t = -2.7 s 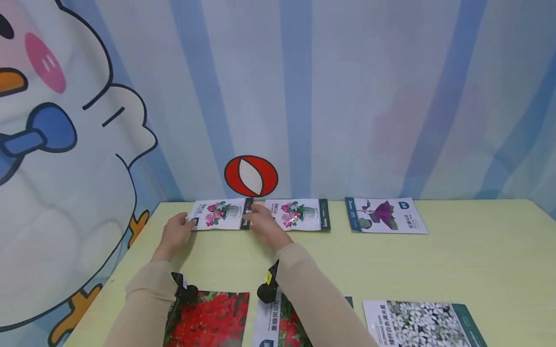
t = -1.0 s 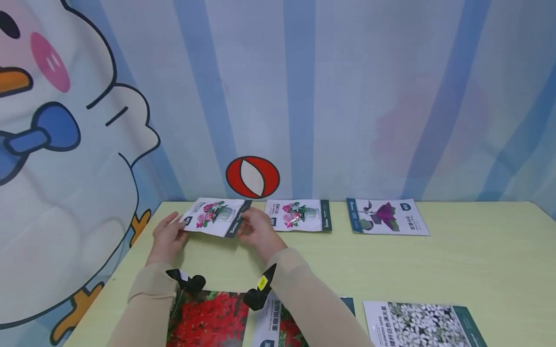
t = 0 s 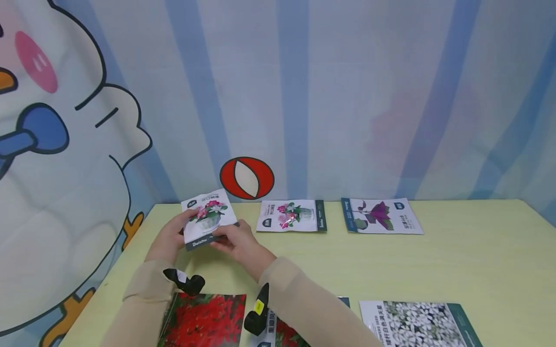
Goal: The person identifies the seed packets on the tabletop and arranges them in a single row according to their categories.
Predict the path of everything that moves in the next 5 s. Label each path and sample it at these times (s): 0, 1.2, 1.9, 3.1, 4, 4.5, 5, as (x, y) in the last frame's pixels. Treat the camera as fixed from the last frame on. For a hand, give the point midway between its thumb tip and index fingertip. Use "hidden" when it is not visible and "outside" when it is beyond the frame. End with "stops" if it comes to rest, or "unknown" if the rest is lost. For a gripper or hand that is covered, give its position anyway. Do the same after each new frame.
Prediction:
pink lotus seed packet: (209, 218) (193, 248) (191, 255) (183, 258) stops
left hand: (209, 211) (190, 231) (183, 235) (190, 224) (237, 212) (244, 213) (252, 216)
right hand: (223, 222) (220, 249) (218, 255) (227, 238) (285, 204) (307, 201) (319, 202)

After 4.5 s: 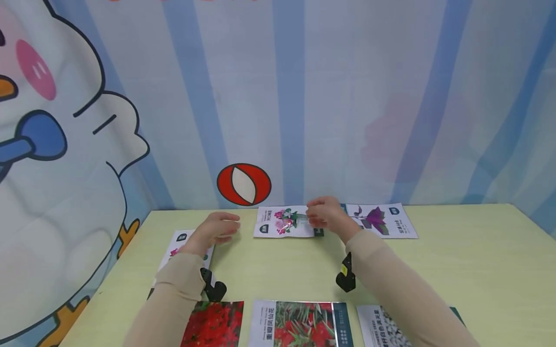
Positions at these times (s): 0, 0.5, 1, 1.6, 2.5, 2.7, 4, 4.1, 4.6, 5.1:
pink lotus seed packet: (288, 222) (288, 222) (289, 221) (288, 223) (288, 217) (286, 217) (262, 239) (262, 242) (254, 248) (240, 255)
left hand: (241, 219) (249, 221) (253, 222) (257, 226) (257, 215) (257, 212) (247, 206) (248, 207) (241, 215) (228, 221)
right hand: (304, 206) (316, 208) (317, 210) (317, 211) (315, 212) (311, 214) (281, 250) (280, 247) (274, 243) (262, 250)

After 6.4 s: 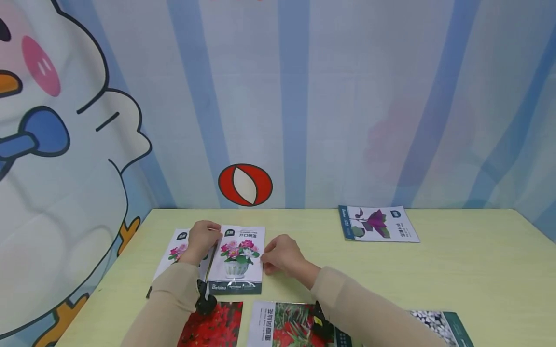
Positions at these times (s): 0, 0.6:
left hand: (224, 226) (233, 217)
right hand: (263, 250) (276, 235)

